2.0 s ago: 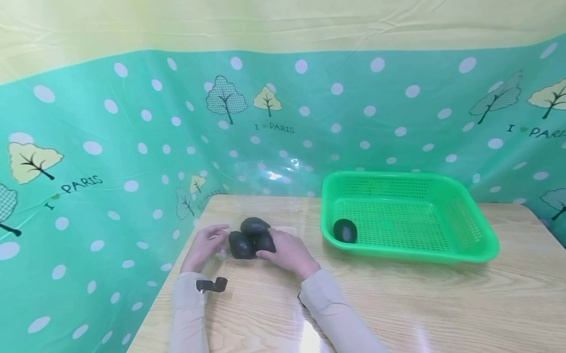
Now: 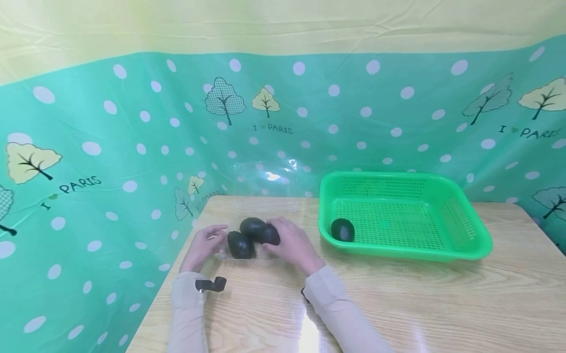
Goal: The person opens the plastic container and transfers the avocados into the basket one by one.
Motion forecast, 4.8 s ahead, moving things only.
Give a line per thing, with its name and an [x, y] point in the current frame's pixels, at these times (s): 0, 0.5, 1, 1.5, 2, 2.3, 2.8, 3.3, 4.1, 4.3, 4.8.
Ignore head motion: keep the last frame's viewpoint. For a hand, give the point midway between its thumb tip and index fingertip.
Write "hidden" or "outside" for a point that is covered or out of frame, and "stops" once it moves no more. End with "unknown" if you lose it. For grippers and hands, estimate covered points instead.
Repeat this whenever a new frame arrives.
dark avocado: [269, 234] [275, 227] [284, 219] [293, 214] [304, 208] [308, 204] [317, 199] [325, 196] [338, 200] [338, 202] [340, 204]
right hand: [261, 235] [267, 227] [275, 220] [285, 213] [295, 207] [299, 204] [309, 198] [319, 194] [334, 198] [335, 200] [338, 202]

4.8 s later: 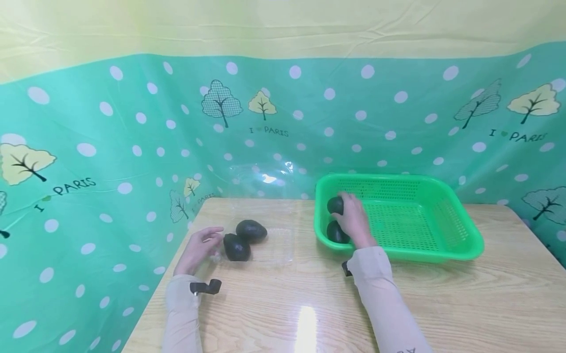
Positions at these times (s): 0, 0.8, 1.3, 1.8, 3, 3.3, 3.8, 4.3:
dark avocado: [336, 206] [337, 212] [337, 211] [338, 218] stops
right hand: [334, 203] [339, 208] [340, 206] [333, 196] [285, 202] [277, 209] [263, 222] [253, 228]

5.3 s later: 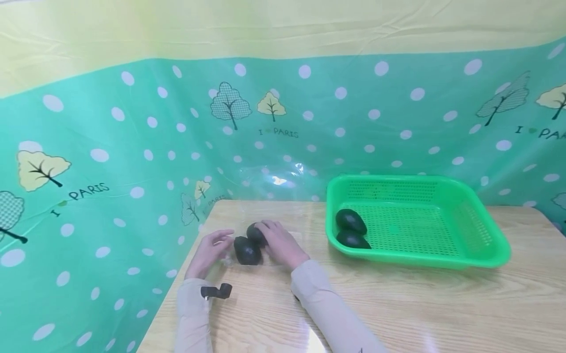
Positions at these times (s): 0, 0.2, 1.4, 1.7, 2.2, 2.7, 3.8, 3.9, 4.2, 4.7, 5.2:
dark avocado: [257, 233] [257, 234] [257, 234] [259, 233] [261, 229] [270, 222] [300, 212] [303, 211] [312, 210] [328, 208] [343, 207]
right hand: [254, 236] [254, 235] [257, 235] [258, 235] [262, 229] [271, 222] [300, 213] [303, 212] [312, 211] [328, 209] [344, 206]

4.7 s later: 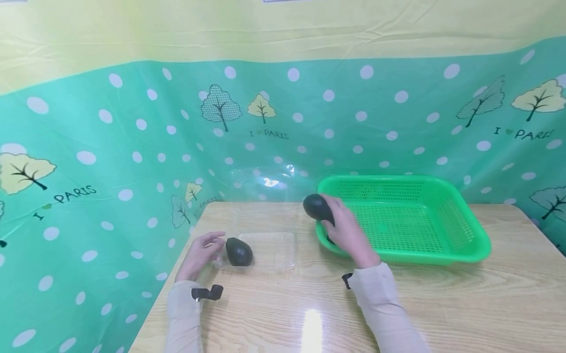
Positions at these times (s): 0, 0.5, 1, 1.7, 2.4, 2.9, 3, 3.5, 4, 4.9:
dark avocado: [318, 208] [333, 206] [348, 205] [360, 209] [364, 216] [364, 219] [364, 220] [364, 224] [366, 226] [369, 226]
right hand: [319, 208] [334, 205] [349, 205] [362, 208] [367, 215] [367, 220] [367, 221] [367, 223] [368, 222] [351, 210]

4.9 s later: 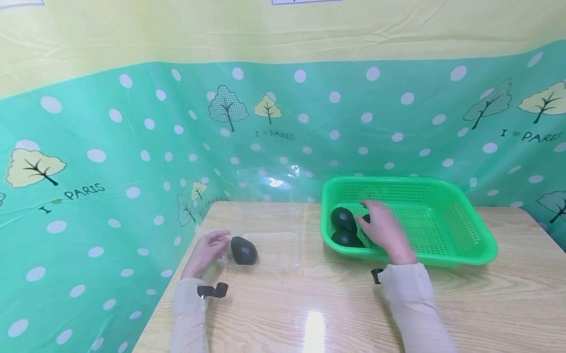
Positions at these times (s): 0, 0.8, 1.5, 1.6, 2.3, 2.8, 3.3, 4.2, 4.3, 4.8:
right hand: [356, 211] [322, 217] [296, 222] [292, 224] [268, 234] [251, 241] [242, 247] [235, 249] stops

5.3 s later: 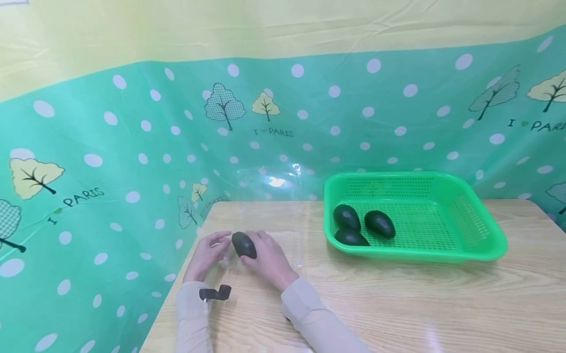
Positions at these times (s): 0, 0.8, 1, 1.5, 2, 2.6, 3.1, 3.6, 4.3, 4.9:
dark avocado: [244, 245] [254, 238] [258, 233] [275, 223] [291, 216] [308, 211] [323, 208] [336, 208] [353, 212] [362, 217]
right hand: [238, 247] [248, 240] [253, 236] [269, 226] [284, 218] [302, 212] [317, 210] [331, 209] [348, 214] [358, 216]

